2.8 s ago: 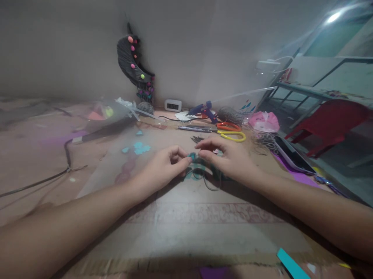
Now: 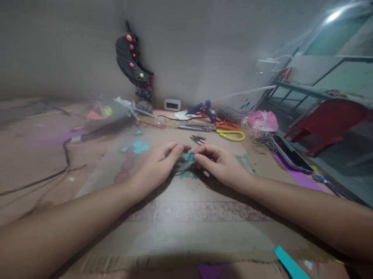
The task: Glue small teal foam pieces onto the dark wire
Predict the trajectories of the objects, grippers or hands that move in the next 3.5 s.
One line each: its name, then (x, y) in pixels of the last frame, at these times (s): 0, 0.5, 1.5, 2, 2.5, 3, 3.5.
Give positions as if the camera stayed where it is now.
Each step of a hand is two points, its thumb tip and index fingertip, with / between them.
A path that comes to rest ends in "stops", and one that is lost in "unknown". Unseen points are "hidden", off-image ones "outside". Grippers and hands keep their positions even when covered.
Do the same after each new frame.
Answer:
left hand: (187, 147)/(191, 152) (190, 155)/(188, 161) (190, 155)/(188, 160) (190, 158)/(187, 164) (190, 158)/(189, 163) (190, 157)/(187, 162) (188, 155)/(186, 161)
right hand: (194, 156)/(194, 160) (194, 155)/(195, 160) (194, 155)/(195, 160) (193, 156)/(193, 157) (203, 141)/(200, 143) (206, 144)/(198, 140) (204, 146)/(196, 138)

